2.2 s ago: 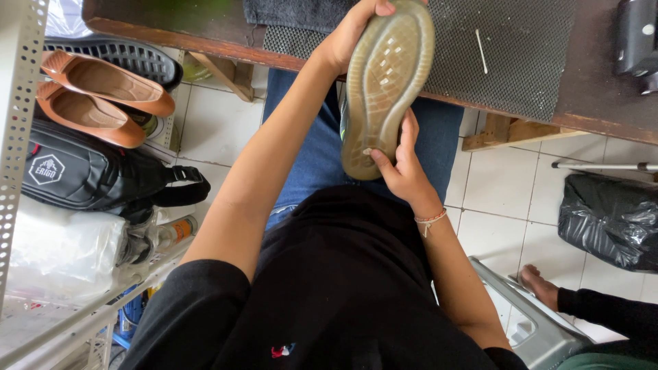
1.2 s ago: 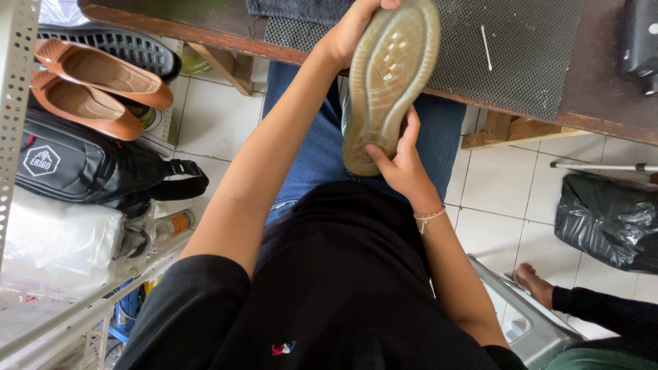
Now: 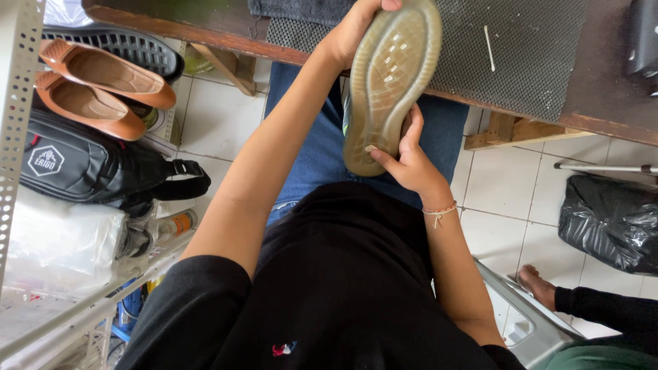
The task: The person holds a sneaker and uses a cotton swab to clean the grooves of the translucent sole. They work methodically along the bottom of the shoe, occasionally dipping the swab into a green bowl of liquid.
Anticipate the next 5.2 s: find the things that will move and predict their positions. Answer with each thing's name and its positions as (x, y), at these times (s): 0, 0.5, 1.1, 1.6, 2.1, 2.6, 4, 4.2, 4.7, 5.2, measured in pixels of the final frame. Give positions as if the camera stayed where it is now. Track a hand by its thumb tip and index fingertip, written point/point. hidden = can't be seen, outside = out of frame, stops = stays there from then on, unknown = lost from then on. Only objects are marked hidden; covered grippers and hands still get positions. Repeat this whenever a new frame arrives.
sneaker with translucent tan sole: (390, 86) (389, 88) (384, 84) (382, 88) (406, 77) (410, 89) (402, 19) (408, 11) (416, 28) (414, 30)
white cotton swab: (489, 48) (489, 48) (488, 40) (485, 33) outside outside (495, 26) (481, 38) (457, 46) (453, 36)
left hand: (399, 4)/(412, 27) (399, 6)/outside outside (399, 4)/outside outside (461, 19)/(480, 24) outside outside outside outside
right hand: (373, 151)/(412, 100) (372, 160)/(412, 104) (482, 38)/(489, 27) (488, 42)/(494, 40) outside outside (492, 25)/(491, 23) (486, 34)/(481, 29) (446, 36)/(452, 32) (442, 29)/(442, 23)

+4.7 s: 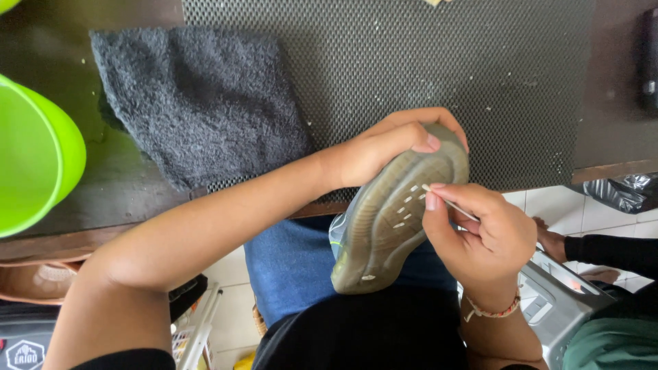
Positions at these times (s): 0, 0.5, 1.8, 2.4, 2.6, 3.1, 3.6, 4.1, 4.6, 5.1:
white cotton swab: (450, 203) (444, 199) (435, 210) (438, 213) (445, 209) (441, 213) (436, 214) (438, 210) (436, 211) (524, 119)
left hand: (434, 144)/(461, 149) (434, 144)/(459, 146) (438, 143)/(461, 146) (439, 142)/(462, 145) (439, 141)/(461, 145) (440, 141)/(462, 145) (438, 140)/(461, 146) (437, 141)/(459, 144) (435, 140)/(459, 145) (407, 114)/(460, 138)
right hand: (433, 190)/(441, 189) (427, 187)/(427, 188) (430, 202)/(427, 209) (427, 200)/(427, 210) (437, 199)/(436, 203) (436, 201)/(431, 210) (429, 202)/(426, 212) (430, 195)/(427, 202) (425, 198)/(426, 207) (523, 109)/(511, 109)

